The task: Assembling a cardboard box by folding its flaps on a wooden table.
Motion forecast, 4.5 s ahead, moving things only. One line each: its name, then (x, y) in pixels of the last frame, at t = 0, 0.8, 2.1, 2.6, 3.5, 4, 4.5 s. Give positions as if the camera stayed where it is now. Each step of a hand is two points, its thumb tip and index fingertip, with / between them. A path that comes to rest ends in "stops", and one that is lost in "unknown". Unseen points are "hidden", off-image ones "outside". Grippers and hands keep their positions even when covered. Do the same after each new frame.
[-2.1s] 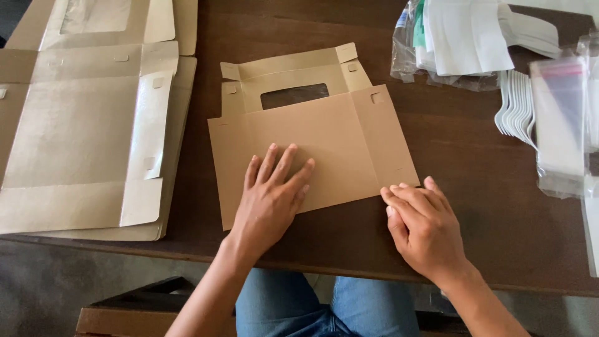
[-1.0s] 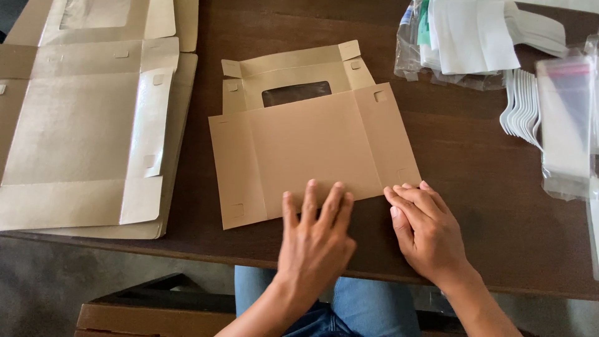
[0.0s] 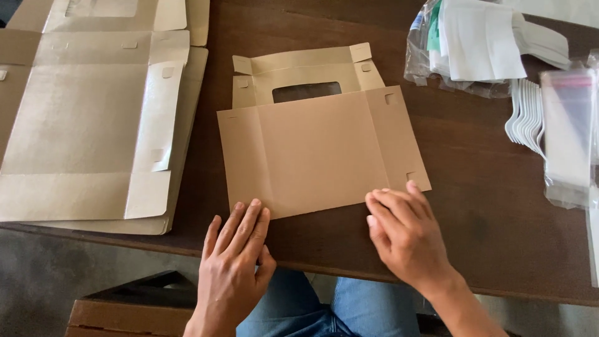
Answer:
left hand: (262, 247)/(268, 211) (260, 246)/(266, 212) (284, 249)/(282, 208) (355, 238)/(363, 195) (346, 241)/(358, 197) (272, 236)/(274, 196) (267, 234)/(270, 196)
right hand: (372, 217)/(367, 198) (276, 233)/(271, 212) (420, 206)/(408, 192) (418, 206)/(409, 191) (417, 205)/(408, 190) (405, 208)/(398, 188) (321, 222)/(317, 203)

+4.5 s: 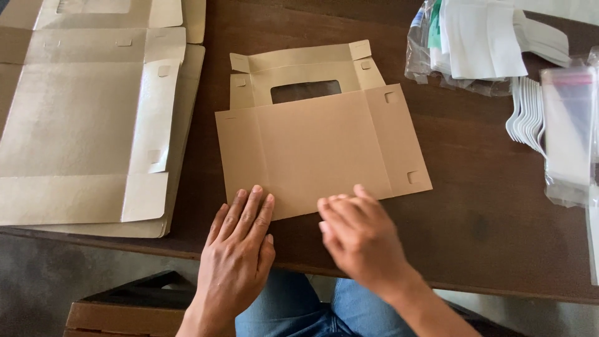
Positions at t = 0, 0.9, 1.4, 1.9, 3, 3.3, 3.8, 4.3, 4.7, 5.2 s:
left hand: (268, 235)/(271, 197) (262, 233)/(266, 198) (265, 232)/(268, 199) (314, 240)/(294, 203) (371, 239)/(366, 197) (317, 243)/(310, 204) (275, 248)/(269, 214) (259, 251)/(267, 215) stops
right hand: (323, 223)/(319, 204) (319, 230)/(311, 212) (417, 206)/(409, 191) (426, 203)/(419, 188) (428, 203)/(420, 188) (427, 203)/(420, 188) (408, 207)/(406, 193) (313, 236)/(301, 214) (291, 241)/(275, 219) (395, 214)/(377, 198)

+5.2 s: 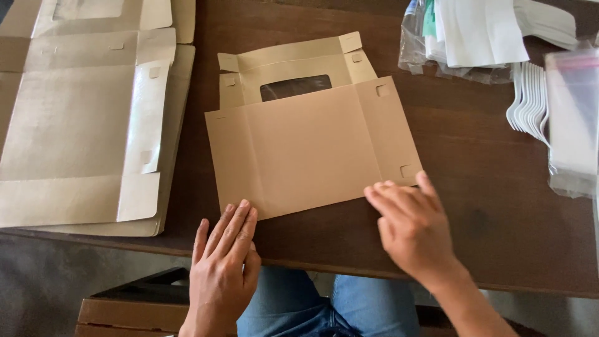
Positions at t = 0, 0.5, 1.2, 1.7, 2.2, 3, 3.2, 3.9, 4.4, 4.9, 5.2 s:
left hand: (247, 246)/(255, 211) (276, 241)/(277, 208) (400, 230)/(393, 186) (346, 236)/(336, 197) (264, 242)/(247, 208) (257, 242)/(246, 209) (260, 242)/(246, 209) (264, 243)/(250, 208) (338, 231)/(315, 193) (399, 221)/(385, 181) (375, 227)/(363, 188)
right hand: (387, 208)/(367, 193) (433, 200)/(412, 181) (430, 202)/(411, 181) (432, 199)/(411, 182) (414, 201)/(394, 184) (269, 232)/(257, 211) (286, 229)/(272, 212) (424, 199)/(401, 184) stops

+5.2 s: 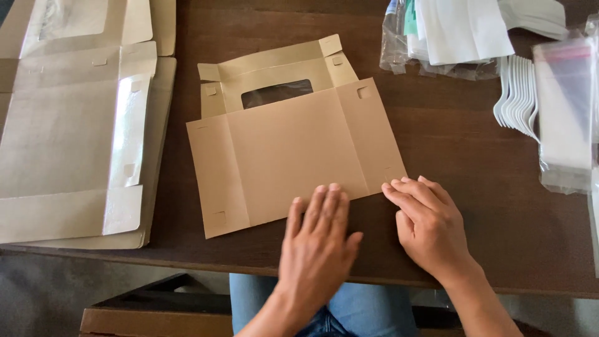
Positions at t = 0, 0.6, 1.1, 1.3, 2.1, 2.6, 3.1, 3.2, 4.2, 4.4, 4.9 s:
left hand: (358, 232)/(344, 193) (255, 242)/(238, 208) (249, 240)/(236, 210) (241, 240)/(236, 209) (245, 241)/(239, 209) (311, 243)/(275, 204) (390, 231)/(365, 185) (392, 230)/(370, 185) (264, 247)/(254, 213) (262, 247)/(254, 213) (249, 245)/(242, 208)
right hand: (409, 200)/(385, 187) (402, 203)/(376, 185) (290, 228)/(274, 213) (249, 236)/(244, 225) (404, 204)/(385, 191) (416, 199)/(393, 186) (416, 202)/(392, 186) (417, 202)/(392, 187) (386, 204)/(367, 187) (354, 213)/(336, 198) (257, 237)/(253, 224)

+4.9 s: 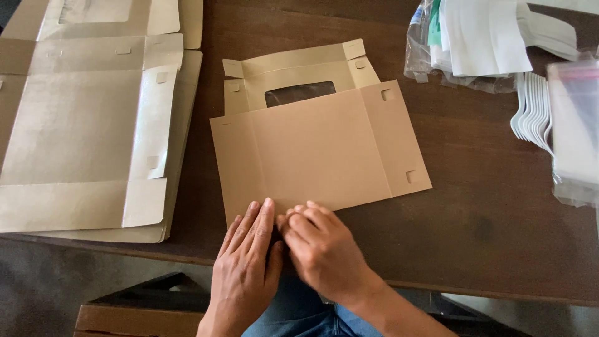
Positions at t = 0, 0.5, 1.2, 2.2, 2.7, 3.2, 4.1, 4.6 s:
left hand: (276, 244)/(271, 205) (280, 243)/(272, 206) (288, 242)/(282, 209) (401, 229)/(398, 189) (347, 243)/(341, 202) (266, 243)/(260, 211) (256, 242)/(255, 212) (261, 241)/(258, 211)
right hand: (287, 235)/(281, 222) (324, 230)/(306, 212) (433, 200)/(410, 187) (430, 202)/(410, 187) (432, 200)/(410, 189) (430, 201)/(408, 190) (271, 243)/(263, 229) (373, 219)/(357, 204)

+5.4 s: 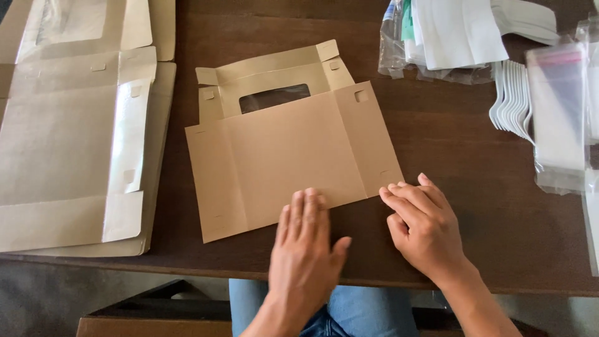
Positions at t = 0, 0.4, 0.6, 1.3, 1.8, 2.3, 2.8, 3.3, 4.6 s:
left hand: (347, 238)/(322, 199) (384, 231)/(369, 190) (359, 235)/(352, 197) (244, 239)/(244, 213) (240, 238)/(242, 214) (240, 238)/(243, 215) (251, 244)/(246, 216) (338, 240)/(322, 202) (248, 255)/(229, 221)
right hand: (404, 204)/(382, 191) (403, 207)/(384, 191) (404, 206)/(384, 192) (384, 205)/(366, 190) (281, 232)/(268, 217) (286, 238)/(270, 222) (392, 208)/(376, 196) (405, 204)/(384, 190) (395, 206)/(377, 193)

